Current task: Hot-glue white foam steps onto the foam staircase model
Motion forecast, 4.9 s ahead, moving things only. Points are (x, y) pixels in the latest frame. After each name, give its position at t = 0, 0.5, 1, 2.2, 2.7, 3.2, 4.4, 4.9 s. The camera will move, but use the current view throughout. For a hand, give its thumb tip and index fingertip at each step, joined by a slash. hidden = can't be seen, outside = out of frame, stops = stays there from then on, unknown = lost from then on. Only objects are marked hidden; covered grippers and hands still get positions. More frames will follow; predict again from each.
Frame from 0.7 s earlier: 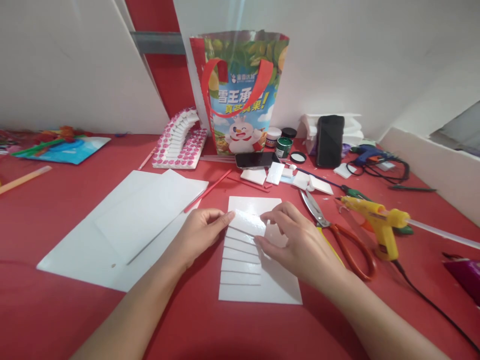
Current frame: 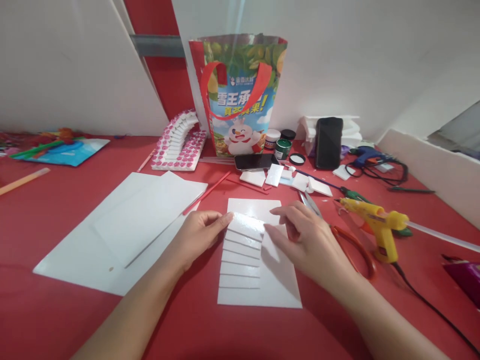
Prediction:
left hand: (235, 216)/(220, 234) (236, 219)/(223, 237) (237, 220)/(224, 236) (238, 220)/(221, 235) (235, 214)/(218, 235) (240, 225)/(226, 233) (235, 221)/(221, 235) (233, 222)/(223, 232)
right hand: (269, 225)/(272, 221) (261, 228)/(273, 242) (259, 229)/(269, 242) (256, 229)/(269, 241) (258, 226)/(271, 242) (253, 235)/(268, 242) unknown

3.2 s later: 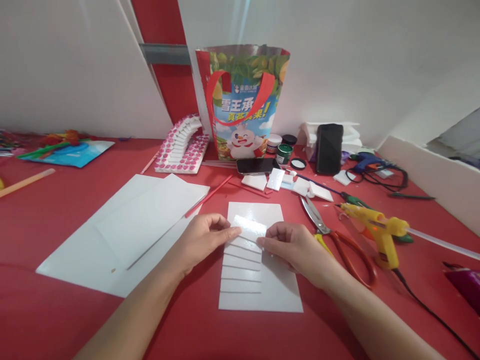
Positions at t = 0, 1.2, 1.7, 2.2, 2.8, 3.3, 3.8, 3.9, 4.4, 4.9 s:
left hand: (242, 228)/(228, 236) (237, 224)/(222, 238) (235, 225)/(224, 235) (234, 217)/(219, 237) (237, 223)/(215, 238) (236, 223)/(213, 239) (237, 221)/(214, 238) (235, 219)/(215, 237) (243, 228)/(222, 241) (237, 217)/(225, 239)

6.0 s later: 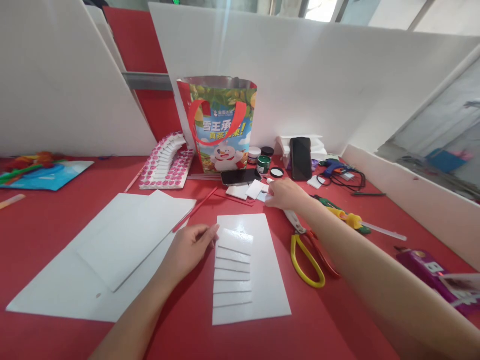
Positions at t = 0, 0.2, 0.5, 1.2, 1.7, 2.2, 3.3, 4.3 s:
white foam staircase model on base board: (245, 268) (245, 268) (245, 268) (245, 268) (243, 266) (233, 269) (232, 268) (249, 287)
small white foam step with black marks: (263, 197) (260, 199) (260, 201) (268, 213) (277, 216) (287, 203) (291, 203) (276, 209)
left hand: (219, 225)/(213, 245) (220, 225)/(213, 247) (220, 225)/(213, 247) (245, 252)/(220, 236) (241, 271)/(219, 219) (222, 259)/(211, 207) (220, 259)/(211, 206) (244, 271)/(218, 214)
right hand: (266, 199)/(268, 192) (261, 203)/(264, 194) (265, 207)/(269, 200) (270, 219)/(271, 214) (272, 221)/(273, 217) (279, 209)/(279, 208) (280, 207)/(279, 206) (271, 215)/(271, 212)

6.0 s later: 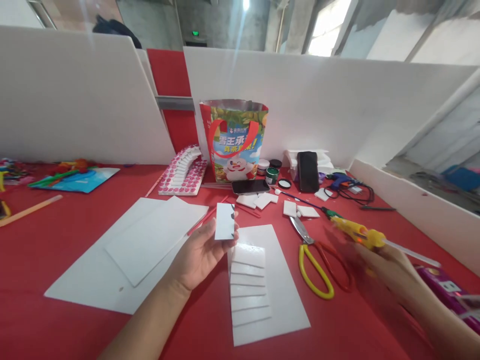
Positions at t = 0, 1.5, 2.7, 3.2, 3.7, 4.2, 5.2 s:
small white foam step with black marks: (225, 221) (233, 227) (240, 233) (230, 226) stops
yellow hot glue gun: (361, 235) (287, 225) (288, 217) (284, 227) (283, 228) (283, 228) (278, 232)
left hand: (219, 216)/(231, 213) (228, 224)/(241, 227) (241, 237)/(245, 223) (225, 220)/(237, 226) (228, 223)/(239, 233) (227, 224)/(238, 234) (226, 223)/(233, 231)
right hand: (348, 242)/(357, 254) (272, 231)/(272, 249) (268, 222)/(268, 235) (266, 235)/(265, 251) (266, 235)/(271, 259) (265, 234)/(271, 256) (260, 242)/(273, 264)

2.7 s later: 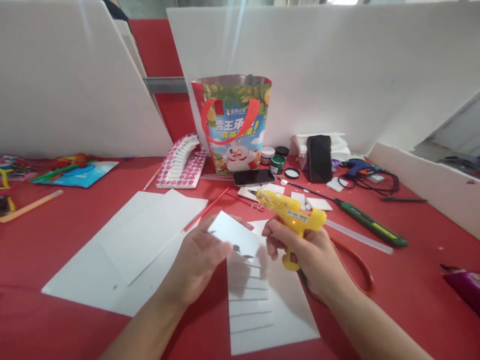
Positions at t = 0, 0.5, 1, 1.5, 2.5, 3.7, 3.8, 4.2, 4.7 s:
small white foam step with black marks: (235, 235) (224, 225) (227, 227) (228, 228) (227, 226) (221, 220) (220, 219) (216, 216) (212, 213)
yellow hot glue gun: (295, 214) (289, 227) (289, 228) (288, 228) (282, 232) (273, 241) (273, 241) (271, 243) (269, 245)
left hand: (234, 240)/(242, 222) (218, 218)/(233, 225) (223, 222)/(236, 233) (221, 222)/(235, 234) (220, 221)/(229, 231) (216, 217)/(229, 215) (215, 217)/(227, 213) (213, 216)/(226, 210) (210, 213)/(221, 208)
right hand: (270, 221)/(271, 235) (267, 237)/(266, 255) (267, 237)/(273, 265) (266, 236)/(273, 262) (260, 245)/(275, 272) (253, 253)/(262, 274) (252, 254)/(264, 277) (250, 257)/(267, 282) (249, 258)/(264, 280)

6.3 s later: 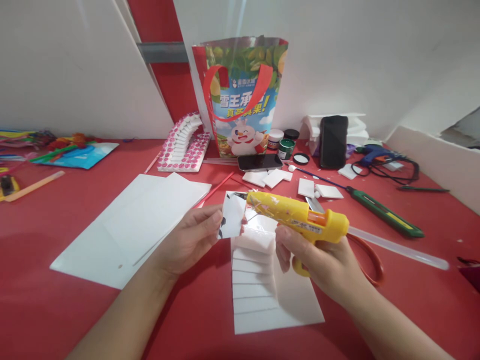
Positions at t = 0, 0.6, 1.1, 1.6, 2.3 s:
small white foam step with black marks: (232, 215) (232, 213) (229, 211) (227, 208) (220, 201)
yellow hot glue gun: (301, 218) (300, 220) (295, 224) (289, 228) (280, 233)
left hand: (226, 213)/(238, 217) (226, 212)/(239, 207) (224, 210)/(235, 205) (221, 206)/(233, 202) (216, 200)/(227, 199)
right hand: (275, 227)/(288, 263) (274, 230)/(290, 266) (269, 234)/(289, 271) (264, 238)/(281, 269) (257, 244)/(271, 271)

